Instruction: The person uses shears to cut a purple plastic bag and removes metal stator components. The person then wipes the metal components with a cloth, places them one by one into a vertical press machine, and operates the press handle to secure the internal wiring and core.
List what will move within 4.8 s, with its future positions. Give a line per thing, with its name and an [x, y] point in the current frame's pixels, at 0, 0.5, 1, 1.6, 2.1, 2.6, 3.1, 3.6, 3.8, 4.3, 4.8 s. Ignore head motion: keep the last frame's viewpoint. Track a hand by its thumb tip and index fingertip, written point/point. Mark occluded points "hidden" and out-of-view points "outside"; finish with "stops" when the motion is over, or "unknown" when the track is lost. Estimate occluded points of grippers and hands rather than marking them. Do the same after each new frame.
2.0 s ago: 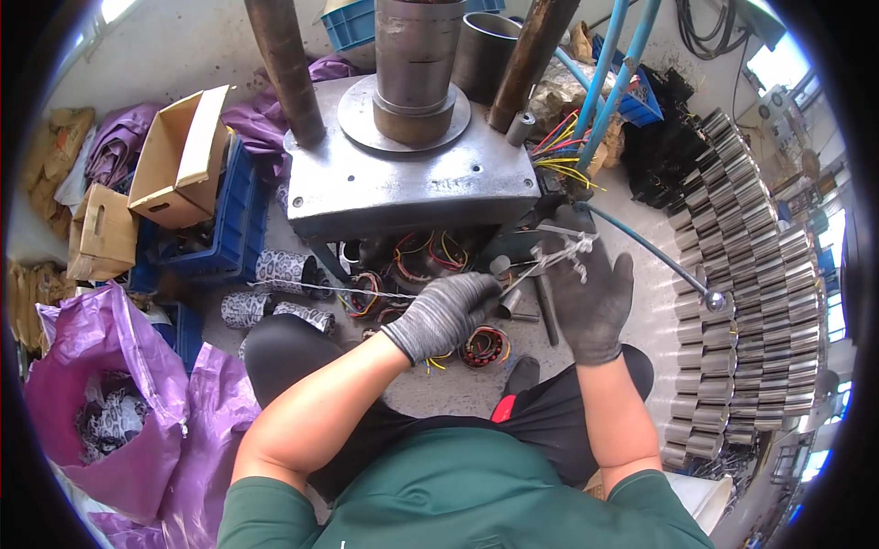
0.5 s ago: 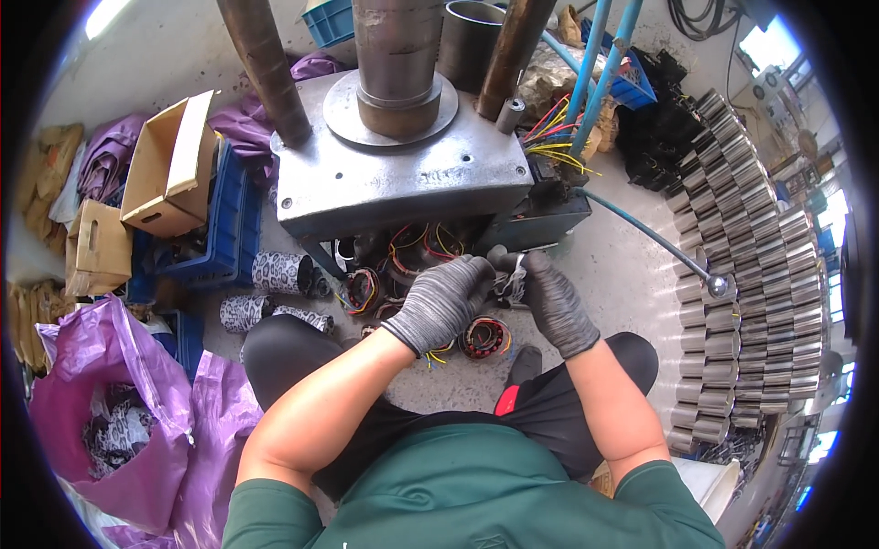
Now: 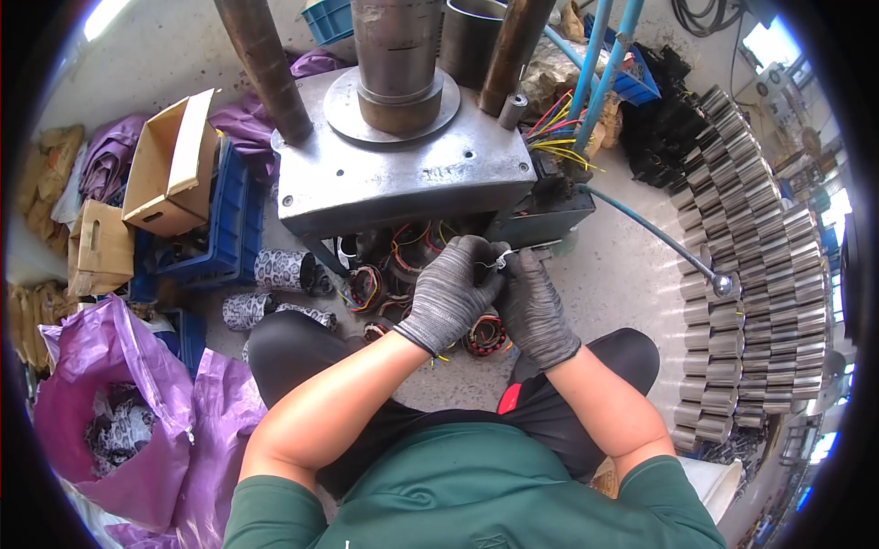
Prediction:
white string: [500, 259] [455, 238] [492, 270] [488, 263] [523, 254] hidden hidden hidden hidden hidden hidden
left hand: [497, 276]/[486, 251] [432, 215]/[429, 212] [487, 280]/[489, 255] [475, 264]/[479, 256] [502, 298]/[513, 249] [538, 327]/[526, 219] [486, 247]/[459, 172] [526, 322]/[527, 235] [523, 292]/[524, 217] [419, 276]/[421, 244] [59, 384]/[58, 384]
right hand: [530, 248]/[486, 247] [524, 263]/[501, 259] [503, 278]/[495, 257] [509, 272]/[506, 256] [532, 245]/[532, 227] [549, 239]/[469, 225] [534, 251]/[456, 246] [535, 249]/[468, 239] [528, 254]/[479, 234] [526, 237]/[478, 232] [592, 254]/[555, 224]

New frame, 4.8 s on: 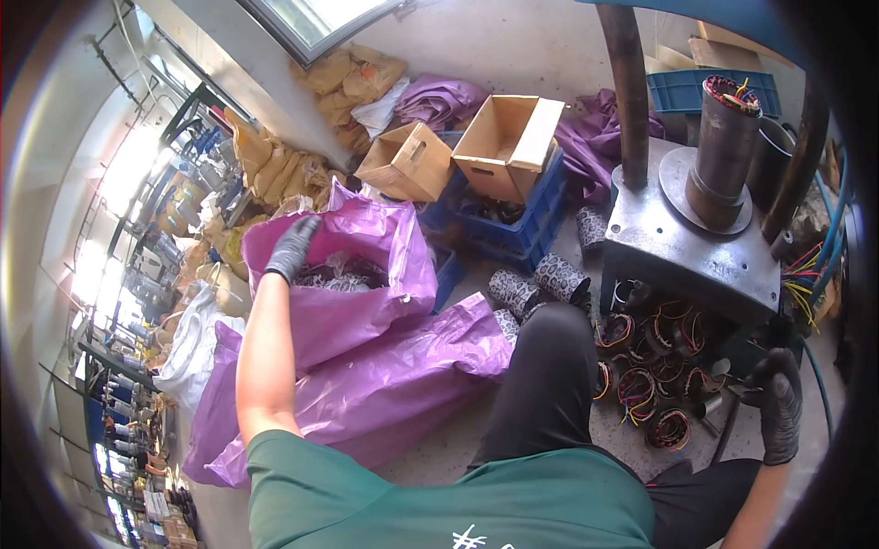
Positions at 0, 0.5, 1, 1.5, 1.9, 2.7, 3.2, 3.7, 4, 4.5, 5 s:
metal cylinder sleeve: [536, 306] [536, 306] [576, 341] [544, 318] [669, 214] [732, 346] [735, 352] [743, 383] [758, 375] [732, 371] [708, 381]
leopard-print wrapper: [547, 326] [547, 326] [576, 343] [542, 319] [655, 210] [725, 352] [731, 359] [739, 391] [758, 383] [738, 395] [722, 398]
left hand: [323, 218]/[315, 218] [493, 220]/[482, 231] [554, 313]/[539, 309] [539, 313]/[532, 306] [642, 264]/[639, 220] [723, 312]/[732, 319] [726, 354]/[734, 336] [692, 403]/[713, 388] [702, 356]/[718, 336] [712, 331]/[728, 296] [712, 337]/[714, 335]
right hand: [783, 375]/[774, 346] [774, 372]/[775, 376] [752, 398]/[749, 393] [736, 391]/[759, 348] [750, 347]/[748, 324] [762, 354]/[755, 344] [769, 363]/[759, 355] [779, 371]/[772, 367] [789, 377]/[782, 372] [768, 368]/[753, 361] [748, 368]/[740, 357]

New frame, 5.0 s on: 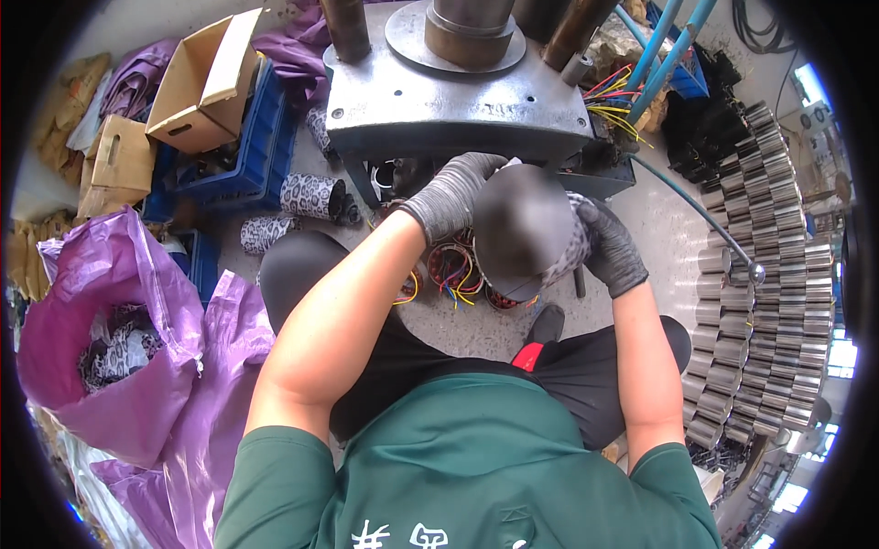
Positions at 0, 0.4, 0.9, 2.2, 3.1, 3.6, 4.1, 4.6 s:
metal cylinder sleeve: [538, 240] [515, 294] [492, 344] stops
leopard-print wrapper: [563, 247] [471, 304] [472, 288] [558, 205] [616, 212] [594, 212] [573, 213] [582, 233]
metal cylinder sleeve: hidden hidden hidden hidden [292, 298] [300, 293] [316, 314] [283, 142]
leopard-print wrapper: hidden hidden hidden hidden [292, 298] [300, 293] [316, 314] [283, 142]
left hand: [519, 190]/[519, 186] [497, 255]/[503, 243] [493, 226]/[492, 216] [567, 218]/[537, 163] [282, 199]/[273, 203] [300, 267]/[288, 267] [330, 311]/[323, 300] [300, 199]/[282, 159]
right hand: [584, 208]/[564, 198] [465, 328]/[459, 315] [517, 285]/[502, 275] [603, 183]/[583, 176] [650, 179]/[627, 167] [628, 176]/[603, 170] [602, 189]/[578, 177] [613, 209]/[594, 195]

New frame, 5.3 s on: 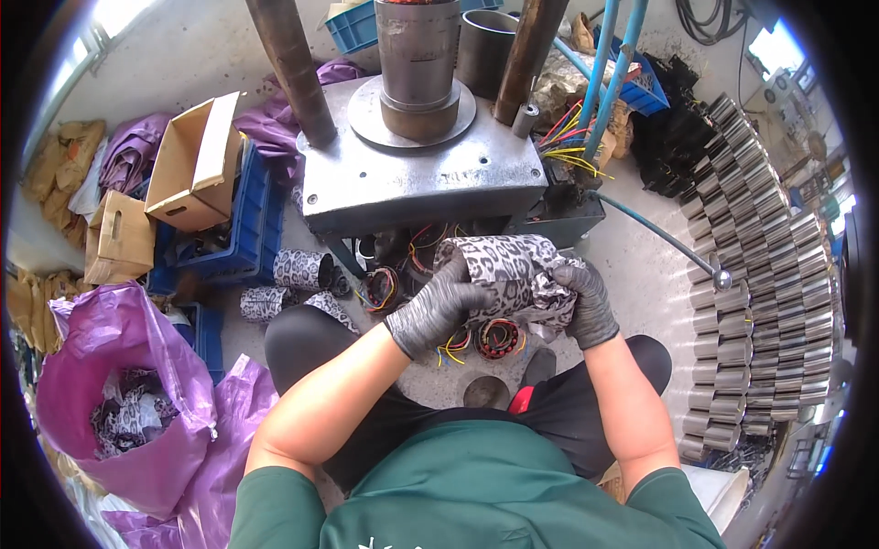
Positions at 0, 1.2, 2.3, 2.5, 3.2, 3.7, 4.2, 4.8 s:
leopard-print wrapper: [552, 302] [591, 284] [504, 320] [506, 310] [517, 268] [518, 264] [563, 233] [539, 235]
metal cylinder sleeve: [501, 272] [532, 240] hidden hidden hidden hidden [468, 331] [468, 331]
leopard-print wrapper: [501, 272] [481, 222] [461, 305] [457, 309] [503, 251] [510, 255] [558, 234] [532, 234]
metal cylinder sleeve: [330, 309] [330, 309] [330, 309] [330, 309] [330, 309] [330, 309] [330, 309] [322, 324]
left hand: [499, 302]/[506, 253] [437, 213]/[426, 202] [458, 201]/[459, 202] [472, 224]/[469, 228] [525, 282]/[535, 268] [513, 285]/[511, 259] [437, 209]/[433, 189] [327, 324]/[304, 303]
right hand: [565, 271]/[537, 257] [613, 247]/[595, 242] [503, 317]/[503, 295] [478, 327]/[474, 308] [531, 244]/[544, 217] [529, 316]/[508, 234] [574, 244]/[583, 206] [567, 241]/[558, 212]

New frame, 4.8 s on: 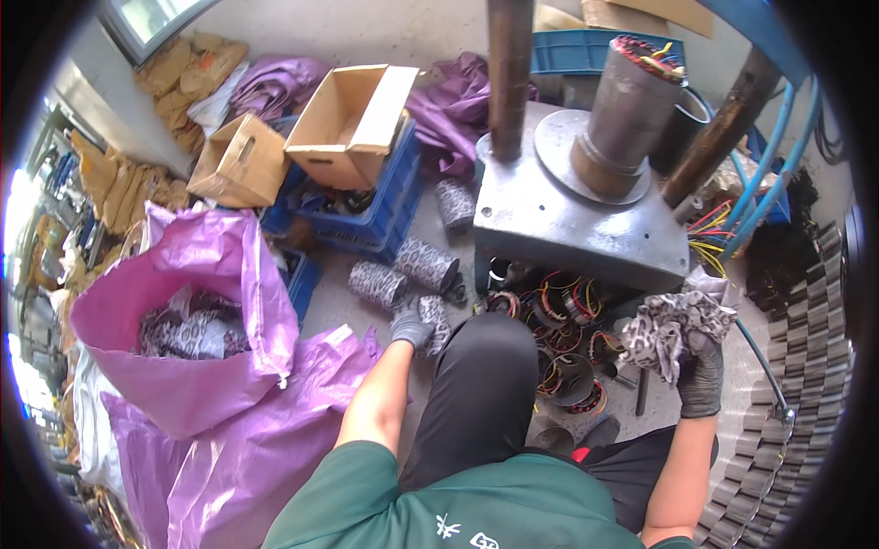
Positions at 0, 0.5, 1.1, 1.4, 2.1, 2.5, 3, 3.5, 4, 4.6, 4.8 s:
leopard-print wrapper: [676, 324] [672, 326] [692, 355] [675, 352] [672, 350] [686, 360] [702, 352] [672, 345] [644, 373] [641, 379] [656, 378]
leopard-print wrapper: [676, 324] [672, 326] [683, 357] [665, 358] [667, 351] [686, 360] [702, 352] [672, 345] [644, 373] [641, 379] [656, 378]
metal cylinder sleeve: [431, 323] [462, 308] [585, 246] [660, 310] [639, 342] [635, 355] [673, 322] [646, 354] [631, 388] [624, 401] [625, 404]
left hand: [434, 323]/[418, 295] [426, 339]/[415, 330] [509, 258]/[507, 217] [636, 326]/[640, 293] [629, 388]/[639, 365] [600, 394]/[618, 382] [646, 354]/[640, 336] [636, 392]/[646, 386] [614, 383]/[620, 375] [610, 387]/[610, 382] [623, 391]/[624, 377]
right hand: [698, 340]/[695, 308] [688, 349]/[683, 309] [704, 387]/[698, 332] [682, 382]/[678, 333] [697, 365]/[691, 342] [704, 371]/[698, 340] [738, 360]/[729, 330] [681, 355]/[678, 348] [643, 374]/[653, 380] [645, 382]/[657, 386] [664, 376]/[679, 373]

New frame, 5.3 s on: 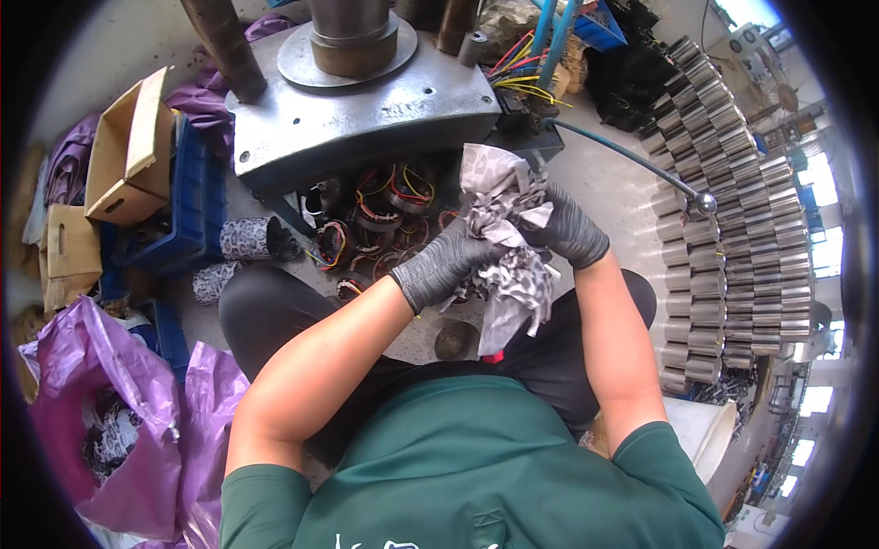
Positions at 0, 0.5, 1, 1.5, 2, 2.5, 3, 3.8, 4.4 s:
leopard-print wrapper: [505, 240] [219, 269] [118, 454] [136, 460] [108, 463] stops
leopard-print wrapper: [505, 240] [219, 269] [118, 454] [136, 460] [108, 463] stops
leopard-print wrapped cylinder: [216, 281] [216, 281] [216, 281] [216, 281] [216, 281] [212, 293] [231, 295] [275, 320] [246, 315]
open purple plastic sack: [104, 419] [104, 419] [111, 435] [121, 434] [96, 447] stops
left hand: [501, 247]/[507, 205] [252, 190]/[270, 162] [91, 476]/[86, 477] [139, 474]/[129, 478] [139, 341]/[135, 333] [235, 283]/[232, 278] [242, 295]/[233, 291] [282, 308]/[272, 315] [229, 319]/[232, 312]
right hand: [500, 234]/[496, 182] [545, 179]/[540, 130] [484, 196]/[471, 166] [472, 224]/[456, 200] [475, 229]/[459, 202] [468, 242]/[449, 218] [458, 249]/[439, 195] [458, 275]/[448, 225] [451, 272]/[440, 225]

